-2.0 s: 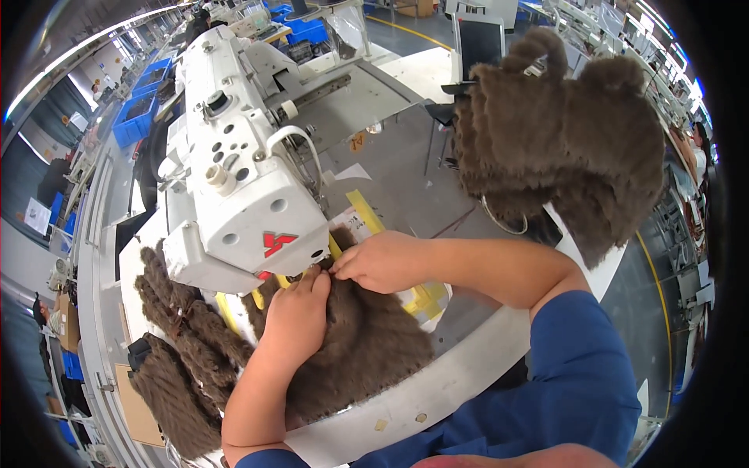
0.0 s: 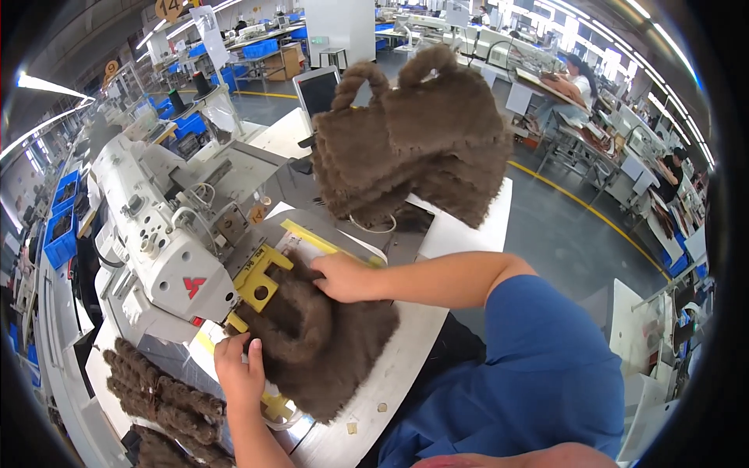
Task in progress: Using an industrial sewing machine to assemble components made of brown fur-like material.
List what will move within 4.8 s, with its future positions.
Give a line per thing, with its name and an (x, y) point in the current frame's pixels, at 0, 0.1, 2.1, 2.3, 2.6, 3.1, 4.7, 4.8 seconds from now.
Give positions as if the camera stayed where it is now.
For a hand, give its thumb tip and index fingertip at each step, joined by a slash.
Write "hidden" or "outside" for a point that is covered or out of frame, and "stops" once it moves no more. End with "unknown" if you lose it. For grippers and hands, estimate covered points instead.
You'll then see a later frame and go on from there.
brown fur bag panel with loop handle: (322, 339) (325, 342) (305, 202) stops
brown fur panel with black straps: (161, 452) (161, 452) outside outside outside outside stops
left hand: (254, 343)/(246, 338) (253, 343)/(246, 337) (174, 442)/(162, 451) (166, 437)/(144, 434) (157, 450)/(151, 457) (160, 459)/(156, 459) outside outside
right hand: (316, 284)/(316, 274) (320, 283)/(319, 273) (350, 269)/(348, 264) (350, 272)/(348, 268) (352, 274)/(349, 269) stops

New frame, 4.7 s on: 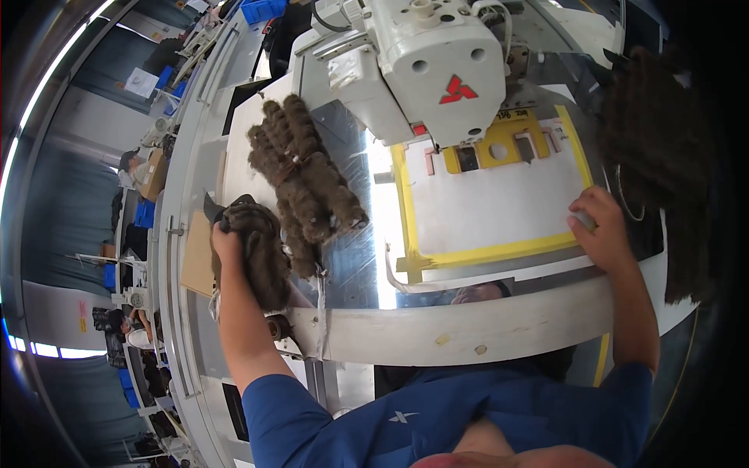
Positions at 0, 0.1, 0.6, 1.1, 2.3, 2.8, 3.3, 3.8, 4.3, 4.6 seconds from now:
brown fur panel with black straps: (258, 249) (256, 248) (258, 244) (251, 256) (191, 255) (406, 237) (551, 263) (512, 302) (505, 288) (508, 254)
left hand: (232, 224)/(228, 220) (229, 227)/(223, 227) (232, 226)/(227, 223) (212, 233)/(216, 231) (144, 227)/(132, 217) (350, 182)/(289, 127) (436, 277)/(419, 203) (457, 277)/(471, 238) (425, 175)/(419, 178) (418, 138)/(412, 140)
right hand: (576, 222)/(578, 212) (576, 222)/(578, 212) (576, 224)/(579, 215) (575, 223)/(577, 213) (564, 220)/(565, 208) (464, 260)/(432, 215) (631, 258)/(630, 223) (542, 249)/(532, 228) (553, 175)/(561, 180) (550, 133)/(563, 140)

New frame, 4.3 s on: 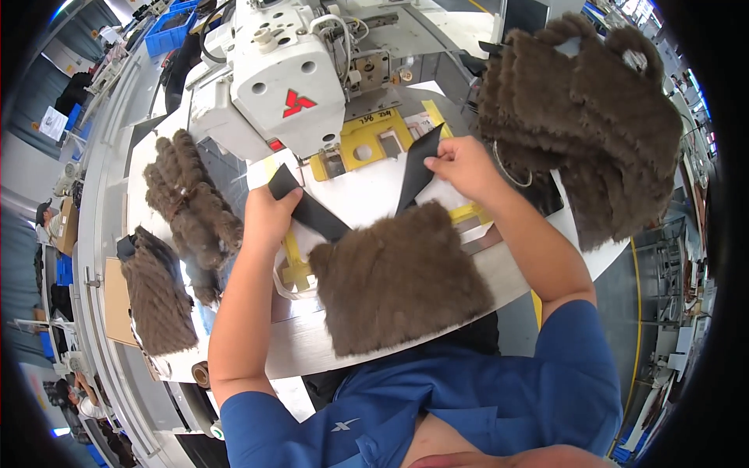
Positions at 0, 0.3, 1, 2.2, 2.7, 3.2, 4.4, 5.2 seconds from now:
brown fur panel with black straps: (398, 278) (396, 247) (395, 250) (393, 239) stops
left hand: (299, 189)/(295, 193) (293, 156)/(287, 158) (318, 224)/(300, 204) (312, 200)/(312, 191) (310, 183)/(305, 176) (314, 196)/(310, 176) (303, 195)/(302, 178) (303, 192)/(302, 178)
right hand: (425, 165)/(435, 168) (421, 128)/(436, 132) (442, 189)/(441, 174) (428, 174)/(428, 162) (421, 153)/(420, 140) (423, 151)/(413, 134) (423, 151)/(415, 142) (426, 158)/(419, 145)

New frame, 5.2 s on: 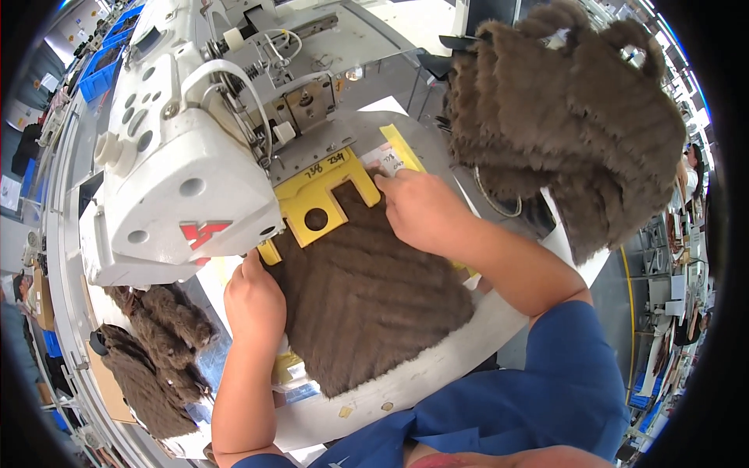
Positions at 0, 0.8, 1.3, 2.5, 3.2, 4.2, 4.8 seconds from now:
brown fur panel with black straps: (369, 295) (363, 272) (364, 272) (361, 273) (372, 311) stops
brown fur handle strip: hidden hidden (144, 306) (40, 264) (270, 302) (360, 284) (352, 308)
tied bundle of brown fur strips: (164, 328) (164, 328) (164, 328) (129, 272) (125, 280) stops
left hand: (257, 269)/(252, 250) (128, 314)/(128, 325) (148, 306)/(141, 317) unknown
right hand: (394, 201)/(384, 185) (396, 185)/(381, 165) (392, 189)/(379, 170) (387, 194)/(374, 171) (396, 282)/(376, 255) (378, 295)/(378, 272) (342, 312)/(330, 286)

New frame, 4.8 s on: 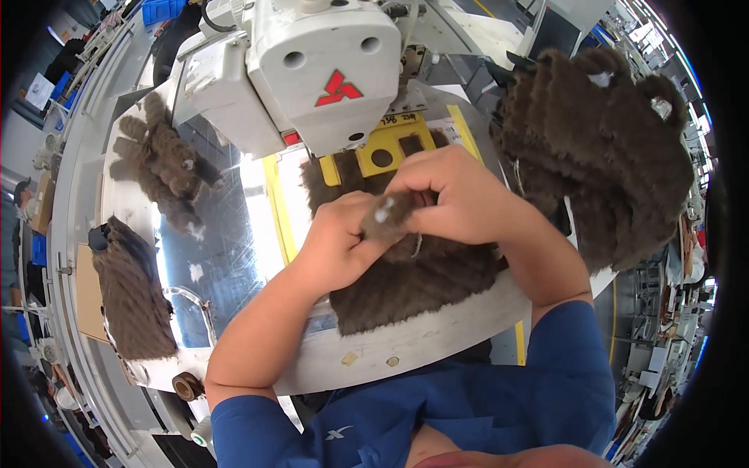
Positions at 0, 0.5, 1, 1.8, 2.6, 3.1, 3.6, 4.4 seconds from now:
left hand: (393, 235)/(395, 226) (344, 200)/(345, 186) (342, 202)/(352, 181) (332, 198)/(342, 183) (338, 192)/(341, 175) (338, 194)/(340, 183) (342, 231)/(362, 187) (358, 241)/(359, 182)
right hand: (399, 230)/(393, 205) (353, 161)/(359, 153) (348, 159)/(361, 144) (351, 142)/(353, 135) (375, 176)/(362, 172) (374, 176)/(361, 170) (371, 173)/(360, 167) (375, 169)/(361, 160)

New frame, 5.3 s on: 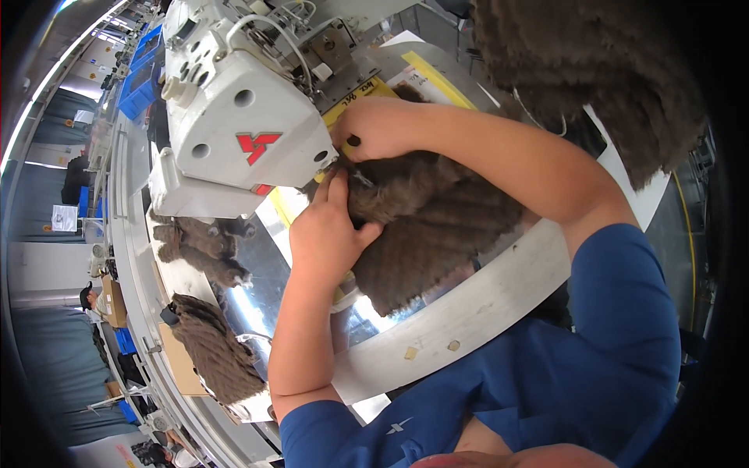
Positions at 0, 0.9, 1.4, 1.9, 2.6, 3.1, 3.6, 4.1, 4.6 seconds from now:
brown fur handle strip: (404, 193) (407, 203) (416, 216) (427, 210) (441, 221) (374, 273) (352, 302) (345, 309) (332, 309)
left hand: (371, 224)/(341, 174) (358, 222)/(334, 179) (362, 240)/(339, 188) (366, 245)/(342, 192) (405, 254)/(373, 193) (415, 262)/(400, 241) (422, 281)/(408, 258) (429, 291)/(415, 268) (434, 287)/(416, 271)
right hand: (355, 158)/(339, 150) (373, 180)/(353, 180) (385, 192)/(365, 193) (384, 230)/(369, 198) (525, 182)/(521, 168) (474, 253)/(450, 211) (442, 288)/(427, 265) (450, 286)/(422, 287) (440, 285)/(438, 282)

